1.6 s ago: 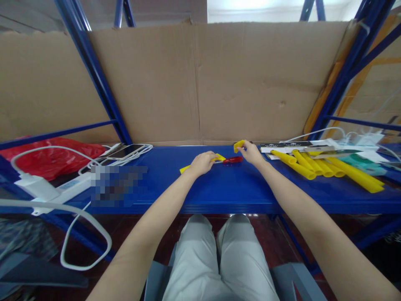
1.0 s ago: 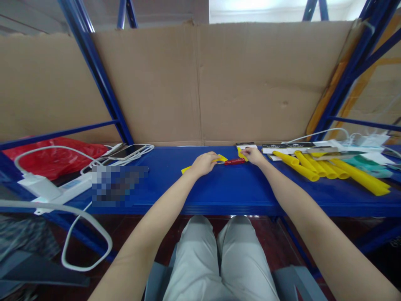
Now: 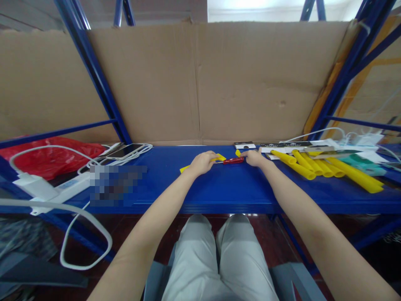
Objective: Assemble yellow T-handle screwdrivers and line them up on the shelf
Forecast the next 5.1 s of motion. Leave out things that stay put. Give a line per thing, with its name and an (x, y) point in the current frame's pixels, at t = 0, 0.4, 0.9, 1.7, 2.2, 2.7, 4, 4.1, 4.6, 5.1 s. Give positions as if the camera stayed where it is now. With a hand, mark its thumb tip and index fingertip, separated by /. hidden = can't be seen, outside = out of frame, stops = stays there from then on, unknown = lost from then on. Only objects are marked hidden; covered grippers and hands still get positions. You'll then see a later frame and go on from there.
yellow T-handle: (216, 158) (216, 157) (209, 159) (196, 166) (204, 161) (207, 158) (232, 150) (232, 150) (231, 148) (230, 147)
red-handled screwdriver: (228, 161) (229, 160) (230, 163) (240, 166) stops
left hand: (214, 160)/(221, 158) (215, 162)/(221, 158) (210, 160)/(213, 155) (197, 164)/(196, 156) (203, 161)/(204, 152) (202, 169)/(206, 159) (236, 159)/(232, 154) (236, 158)/(232, 155) (239, 156)/(231, 153) (238, 155)/(231, 152)
right hand: (247, 158)/(236, 157) (232, 159)/(227, 159) (243, 163)/(234, 163) (247, 157)/(239, 159) stops

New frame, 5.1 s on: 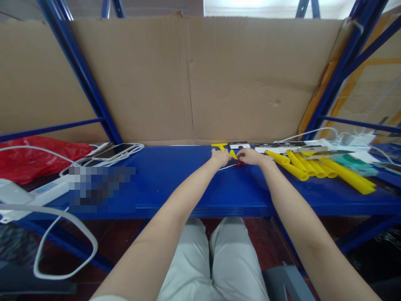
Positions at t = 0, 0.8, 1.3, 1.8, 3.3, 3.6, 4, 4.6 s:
yellow T-handle: (278, 157) (270, 154) (270, 151) (235, 140) (199, 143) (210, 152) (210, 149) (213, 151)
black and white packaging card: hidden (263, 150) (264, 146) (229, 132) (208, 149) (210, 146) (207, 144) (211, 147)
left hand: (232, 156)/(225, 152) (202, 150)/(203, 148) (198, 154)/(203, 152) (205, 153)/(204, 143) (206, 141)/(211, 144) (201, 145)/(208, 142) (198, 142)/(202, 138) (196, 136)/(209, 140)
right hand: (242, 158)/(234, 159) (270, 153)/(274, 149) (272, 154)/(274, 150) (241, 145)/(239, 139) (216, 158)/(209, 153) (215, 158)/(208, 151) (225, 144)/(221, 142) (224, 148)/(226, 150)

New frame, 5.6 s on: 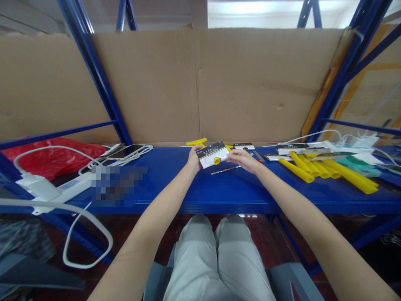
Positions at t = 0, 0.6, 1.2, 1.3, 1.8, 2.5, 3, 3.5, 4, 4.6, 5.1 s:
red-handled screwdriver: (234, 168) (234, 168) (234, 168) (234, 168) (234, 168) (234, 168) (240, 166) (240, 164) (242, 149) stops
yellow T-handle: (206, 150) (199, 153) (205, 155) (206, 156) (209, 157) (202, 160) (196, 164) stops
black and white packaging card: (212, 155) (236, 145) (243, 145) (244, 146) (240, 148) (242, 145) stops
left hand: (204, 147)/(201, 146) (200, 148)/(193, 143) (206, 150)/(198, 143) (207, 150)/(199, 143) (210, 151)/(202, 144) (206, 151)/(204, 148) (204, 156)/(204, 153) (203, 158)/(204, 155) (203, 160)/(205, 157) (205, 161)/(207, 158) (206, 161)/(208, 158)
right hand: (226, 156)/(228, 156) (247, 139)/(250, 143) (248, 142)/(247, 140) (246, 143)/(247, 141) (247, 149)/(244, 146) (245, 159)/(240, 157) (243, 164)/(242, 162) (244, 166)/(243, 164) (247, 151)/(245, 147) (245, 152)/(243, 150) (245, 152)/(243, 150)

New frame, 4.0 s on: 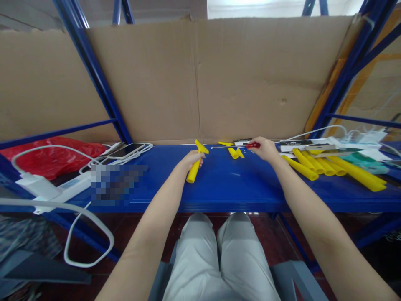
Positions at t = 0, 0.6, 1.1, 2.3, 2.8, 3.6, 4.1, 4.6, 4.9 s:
red-handled screwdriver: (244, 146) (243, 148) (242, 148) (240, 152) stops

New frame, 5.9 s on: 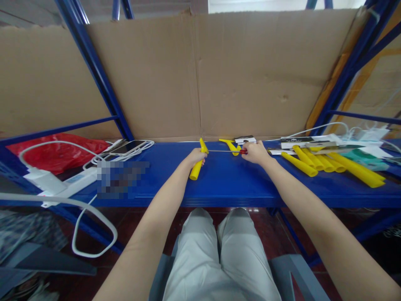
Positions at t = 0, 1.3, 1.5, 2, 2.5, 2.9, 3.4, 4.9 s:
red-handled screwdriver: (239, 151) (239, 153) (239, 152) (239, 153) (239, 153) (240, 152) (241, 153) (244, 160)
right hand: (243, 153)/(243, 152) (243, 154)/(243, 153) (242, 154)/(243, 154) (243, 155)/(243, 154) (244, 155)/(244, 156) (245, 154)/(245, 153) (247, 156)/(247, 154) (224, 161)/(222, 157)

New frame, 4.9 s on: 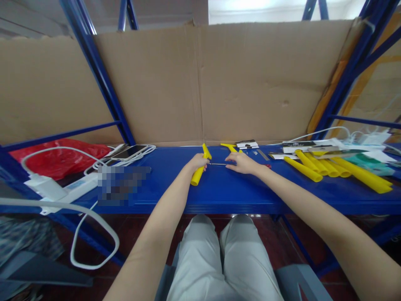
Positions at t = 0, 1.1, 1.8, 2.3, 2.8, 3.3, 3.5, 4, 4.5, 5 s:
yellow T-handle: (201, 167) (201, 168) (202, 168) (206, 164) (239, 159) (243, 158) (226, 154) (200, 161) (202, 163) (202, 163)
left hand: (208, 163)/(210, 160) (208, 163)/(211, 160) (209, 163)/(211, 160) (215, 158)/(216, 155) (247, 151)/(248, 150) (248, 149)/(251, 150) (231, 147)/(235, 147) (204, 153)/(205, 150) (207, 154)/(205, 149) (208, 155)/(206, 150)
right hand: (226, 166)/(224, 162) (215, 158)/(215, 161) (256, 155)/(258, 156) (261, 147)/(260, 148) (263, 150)/(260, 151) (261, 151)/(258, 153) (257, 156)/(251, 157) (255, 158)/(246, 157) stops

